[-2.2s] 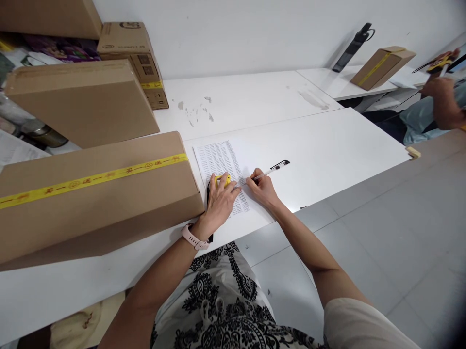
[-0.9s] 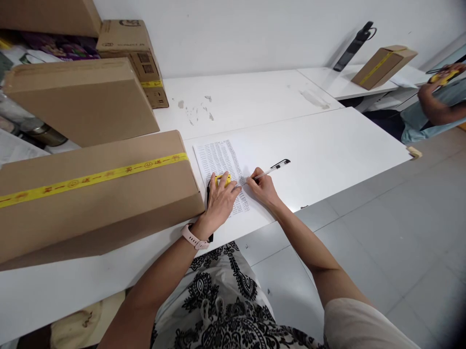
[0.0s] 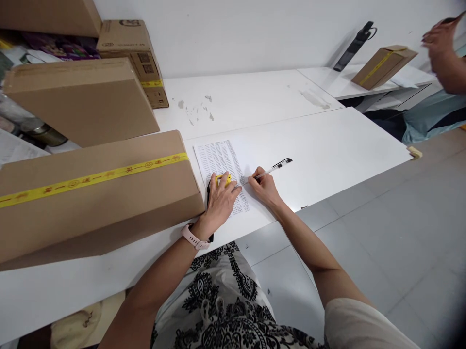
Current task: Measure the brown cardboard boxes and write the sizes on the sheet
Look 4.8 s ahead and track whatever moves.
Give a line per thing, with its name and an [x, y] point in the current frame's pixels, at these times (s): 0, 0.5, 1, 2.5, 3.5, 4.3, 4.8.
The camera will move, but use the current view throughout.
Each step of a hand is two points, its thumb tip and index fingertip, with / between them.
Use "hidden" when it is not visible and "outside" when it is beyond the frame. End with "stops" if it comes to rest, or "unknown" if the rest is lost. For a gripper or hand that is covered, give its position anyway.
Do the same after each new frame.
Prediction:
yellow tape measure: [223, 180] [223, 180] [223, 181] [236, 222] outside outside outside
black and white pen: [273, 169] [273, 168] [272, 168] [240, 184] stops
left hand: [231, 192]/[242, 190] [231, 192]/[242, 190] [231, 192]/[242, 190] [246, 232]/[225, 189] [6, 329]/[39, 257] outside/[3, 200] outside/[17, 198]
right hand: [250, 179]/[254, 182] [250, 179]/[254, 182] [250, 179]/[254, 181] [249, 204]/[236, 199] [194, 217]/[201, 211] [180, 141]/[190, 147] [175, 138]/[183, 141]

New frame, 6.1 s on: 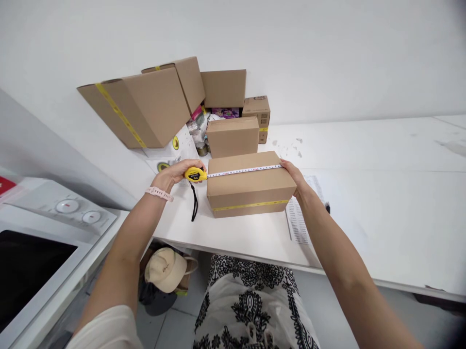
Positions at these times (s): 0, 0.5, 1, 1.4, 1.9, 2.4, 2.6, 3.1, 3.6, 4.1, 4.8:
yellow tape measure: [195, 175] [195, 176] [196, 176] [196, 176] [196, 175] [205, 209] [244, 261] [236, 263] [236, 264] stops
left hand: [203, 167]/[204, 171] [204, 168]/[204, 171] [204, 170]/[204, 171] [207, 169]/[206, 169] [209, 168]/[208, 169] [218, 207]/[227, 198] [251, 253]/[259, 238] [240, 242]/[249, 234] [240, 247]/[247, 233] [237, 239]/[259, 253] [242, 237]/[256, 251]
right hand: [280, 163]/[273, 162] [280, 163]/[273, 162] [280, 163]/[274, 162] [279, 162]/[273, 163] [281, 161]/[278, 167] [293, 146]/[298, 150] [268, 143]/[272, 147] [259, 167]/[255, 164] [243, 163]/[240, 166] stops

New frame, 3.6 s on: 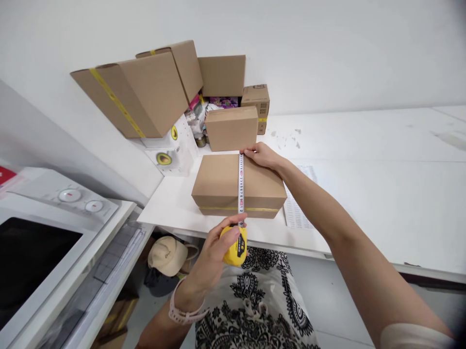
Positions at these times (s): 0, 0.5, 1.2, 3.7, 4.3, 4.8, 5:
yellow tape measure: [235, 245] [235, 245] [236, 247] [232, 209] [233, 222] [185, 217] [184, 211]
left hand: [239, 227]/[245, 217] [236, 221]/[256, 234] [241, 220]/[254, 232] [242, 187]/[247, 199] [239, 203]/[243, 206] [180, 205]/[182, 205] [179, 196]/[185, 195]
right hand: [242, 152]/[239, 155] [243, 152]/[240, 155] [243, 152]/[241, 155] [245, 151]/[241, 154] [248, 157]/[245, 156] [284, 210]/[283, 198] [276, 212]/[280, 191]

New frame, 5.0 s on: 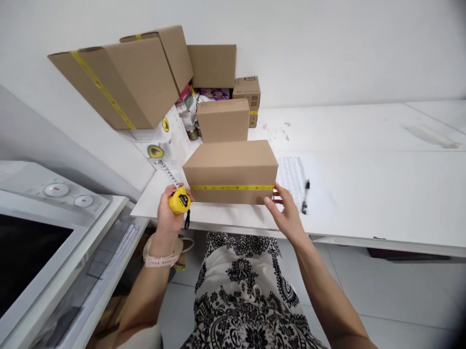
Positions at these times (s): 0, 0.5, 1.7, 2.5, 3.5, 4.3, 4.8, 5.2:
long brown cardboard box with yellow tape: [231, 173] [240, 157] stops
yellow tape measure: [180, 201] [190, 188] [238, 189] [252, 202] [254, 203] [262, 226] [299, 235] [293, 214]
left hand: [174, 186]/[179, 186] [185, 166]/[190, 167] [241, 169]/[246, 173] [255, 176]/[257, 181] [255, 177]/[258, 181] [269, 213]/[270, 215] [306, 237]/[296, 209] [297, 215]/[303, 202]
right hand: [266, 197]/[271, 179] [284, 154]/[286, 141] [241, 121]/[250, 124] [255, 127]/[254, 132] [257, 124]/[254, 131] [323, 120]/[320, 122] [317, 222]/[311, 216] [308, 184]/[313, 181]

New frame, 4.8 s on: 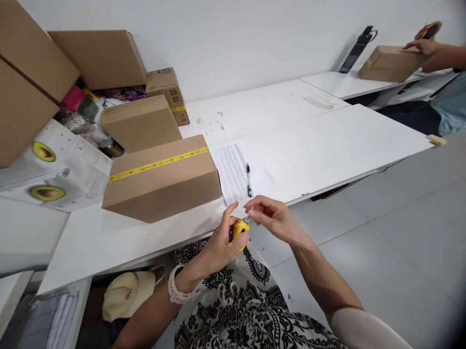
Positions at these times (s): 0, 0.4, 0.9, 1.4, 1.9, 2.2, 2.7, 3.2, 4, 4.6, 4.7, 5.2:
yellow tape measure: [240, 232] [238, 208] [230, 178] [223, 182] stops
black and white pen: [248, 180] [249, 180] [282, 166] [274, 161] [272, 165] stops
left hand: [247, 231]/[237, 204] [241, 207]/[244, 192] [233, 183]/[234, 182] [246, 189]/[250, 182] stops
right hand: [249, 214]/[245, 209] [246, 172]/[251, 168] [267, 161]/[267, 160] [250, 166]/[255, 171] [252, 172]/[258, 175] stops

